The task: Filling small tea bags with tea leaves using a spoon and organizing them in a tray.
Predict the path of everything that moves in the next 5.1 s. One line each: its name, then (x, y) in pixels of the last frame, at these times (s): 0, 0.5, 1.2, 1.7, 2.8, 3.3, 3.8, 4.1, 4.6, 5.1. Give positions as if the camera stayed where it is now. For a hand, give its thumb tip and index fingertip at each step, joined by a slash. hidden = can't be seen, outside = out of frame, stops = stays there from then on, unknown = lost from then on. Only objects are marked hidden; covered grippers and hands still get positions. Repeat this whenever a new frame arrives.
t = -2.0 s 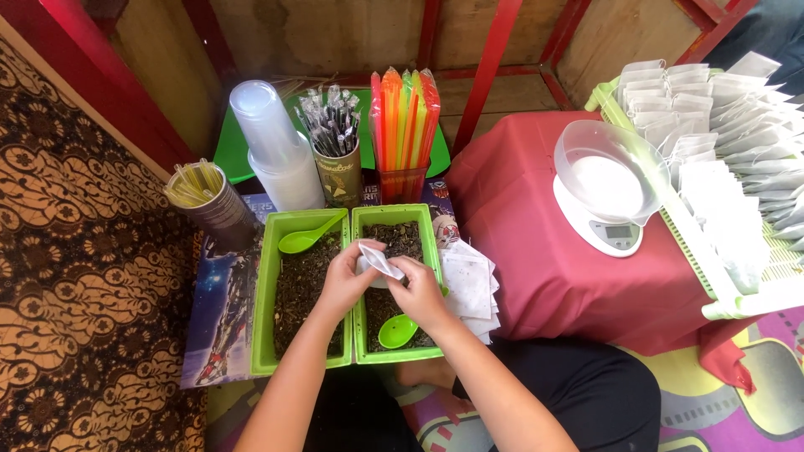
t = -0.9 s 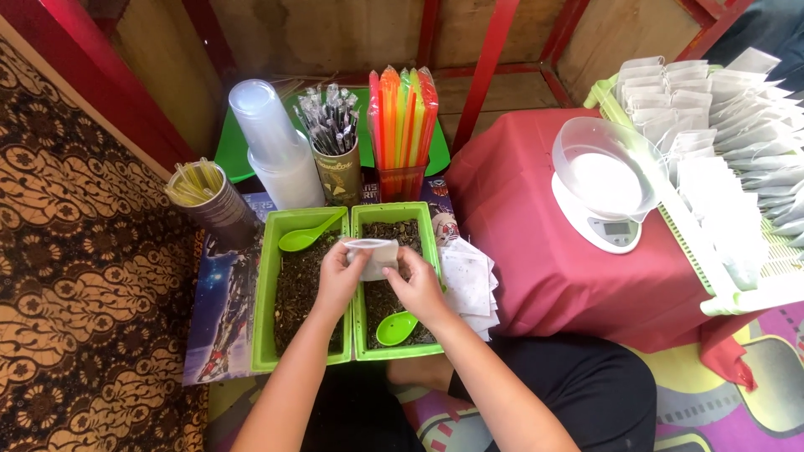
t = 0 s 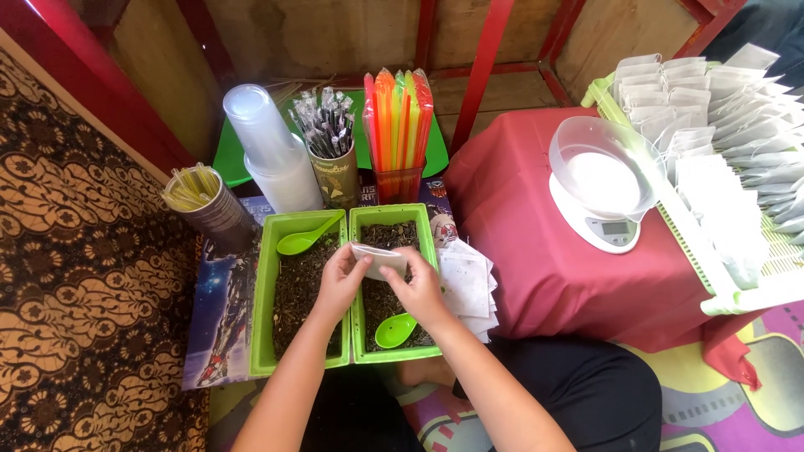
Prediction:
white tea bag: (379, 262) (384, 258) (384, 265) (381, 266) (382, 259) (398, 254) (593, 151) (615, 172) stops
right hand: (380, 269)/(386, 259) (387, 263)/(386, 259) (399, 256)/(391, 258) (385, 273)/(385, 250) (383, 264)/(388, 254) (410, 260)/(404, 255) (635, 154)/(657, 130) (655, 157)/(703, 115) (736, 168)/(770, 137) (649, 167)/(639, 148)

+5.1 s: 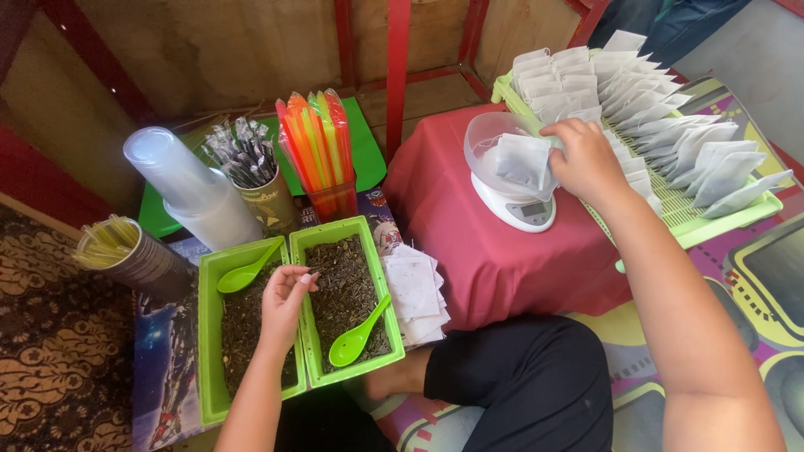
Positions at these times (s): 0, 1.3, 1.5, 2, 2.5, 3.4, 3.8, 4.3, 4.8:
white tea bag: (521, 161) (666, 96) (660, 105) (596, 118) (602, 112) (585, 111) stops
white tea bag: (412, 286) (412, 286) (412, 286) (412, 286) (412, 286) (412, 282) (402, 274) (320, 281) (316, 280)
left hand: (307, 277)/(307, 272) (307, 279)/(309, 276) (307, 281)/(309, 279) (304, 288)/(306, 284) (302, 288)/(305, 284) (312, 278)/(315, 273) (319, 282)/(316, 274) (306, 275)/(310, 271) (284, 272)/(295, 276)
right hand: (553, 151)/(541, 135) (710, 77)/(685, 64) (704, 99)/(682, 88) (608, 107)/(606, 108) (625, 93)/(615, 88) (420, 273)/(408, 261) (422, 270)/(417, 268) (327, 277)/(345, 286) (340, 269)/(342, 260)

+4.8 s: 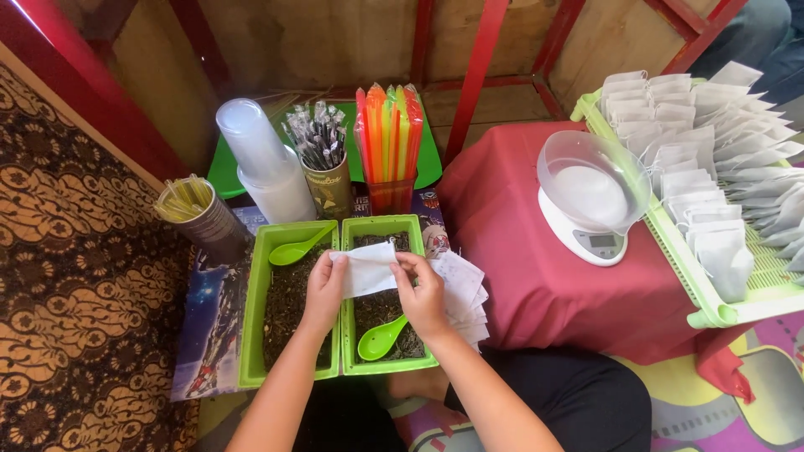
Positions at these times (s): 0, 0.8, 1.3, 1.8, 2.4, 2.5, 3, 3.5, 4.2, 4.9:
white tea bag: (367, 270) (378, 256) (373, 271) (365, 274) (387, 253) (387, 252) (383, 281) (354, 281) (347, 286) (351, 289)
left hand: (337, 257)/(347, 262) (362, 272)/(344, 235) (391, 296)/(378, 248) (380, 293)/(371, 254) (358, 283)/(355, 238) (359, 281)/(350, 235) (391, 310)/(361, 246) (379, 306)/(344, 247) stops
right hand: (393, 264)/(396, 255) (395, 264)/(408, 274) (372, 286)/(378, 286) (377, 285)/(371, 285) (400, 265)/(396, 251) (399, 265)/(394, 251) (406, 268)/(393, 271) (429, 279)/(413, 254) (439, 314)/(426, 283) (407, 329)/(408, 324)

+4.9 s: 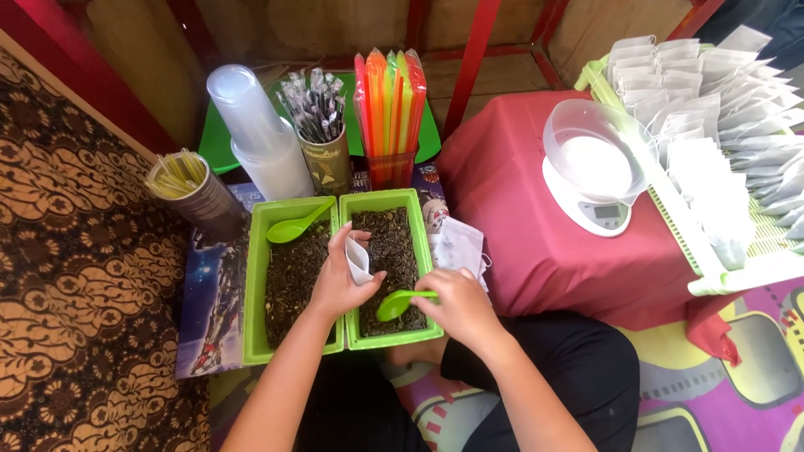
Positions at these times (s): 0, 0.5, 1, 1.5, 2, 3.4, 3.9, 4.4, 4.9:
green plastic spoon: (400, 301) (407, 258) (392, 257) (412, 259) (415, 259) (418, 252) (405, 281) (416, 279) (421, 273)
right hand: (415, 299)/(415, 294) (427, 271)/(420, 261) (411, 267)/(404, 262) (453, 254)/(439, 252) (460, 248)/(446, 248) (447, 271)/(440, 262) (418, 285)/(414, 284) (447, 276)/(438, 272) (460, 268)/(451, 266)

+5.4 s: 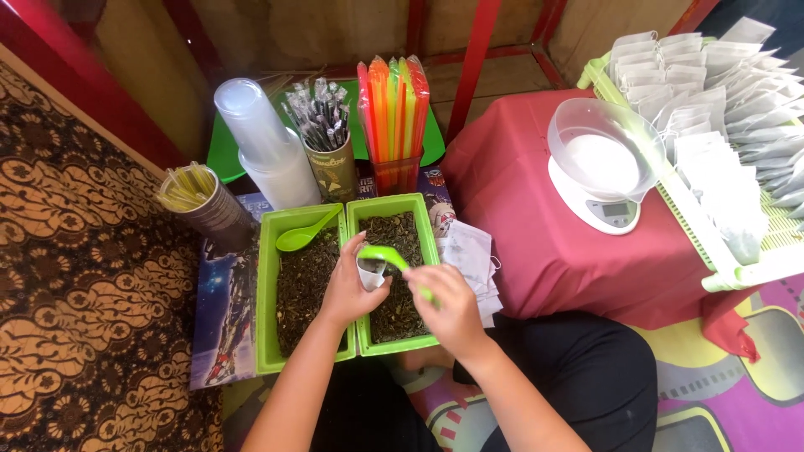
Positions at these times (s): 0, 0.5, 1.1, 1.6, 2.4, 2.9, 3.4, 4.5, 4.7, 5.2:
green plastic spoon: (387, 256) (396, 294) (395, 248) (388, 215) (384, 230) (386, 230) (391, 226) (399, 229) stops
right hand: (412, 284)/(402, 276) (418, 295)/(410, 290) (412, 262)/(405, 255) (403, 227)/(397, 217) (398, 234)/(396, 230) (396, 232)/(398, 230) (417, 219)/(410, 221) (436, 215)/(423, 221) stops

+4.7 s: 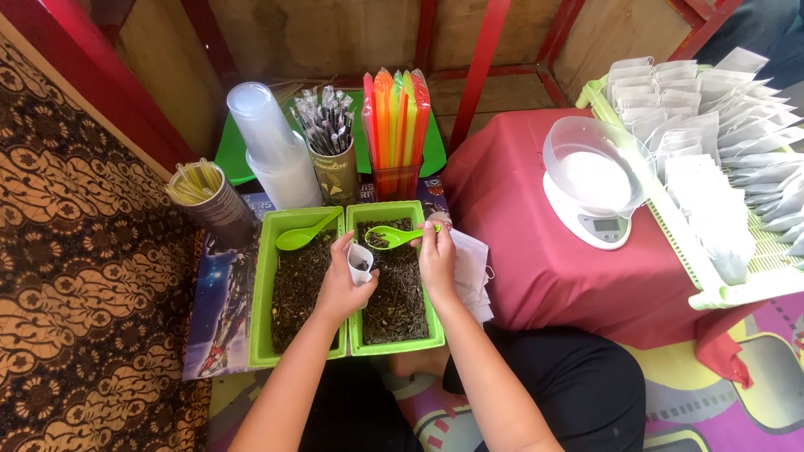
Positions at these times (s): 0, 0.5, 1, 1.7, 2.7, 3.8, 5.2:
white tea bag: (359, 262) (360, 262) (361, 263) (360, 266) (363, 265) (391, 239) (376, 267)
green plastic spoon: (392, 236) (392, 236) (394, 231) (371, 247) (392, 248) (397, 315) (397, 315)
left hand: (377, 274)/(352, 235) (377, 274)/(352, 235) (378, 275)/(352, 234) (379, 275)/(348, 234) (382, 278)/(351, 237) (382, 280)/(358, 235) (388, 283)/(381, 270)
right hand: (430, 224)/(417, 230) (431, 224)/(417, 230) (436, 240)/(422, 237) (393, 284)/(387, 267) (414, 236)/(410, 231) (408, 248)/(403, 244) (386, 267)/(378, 257)

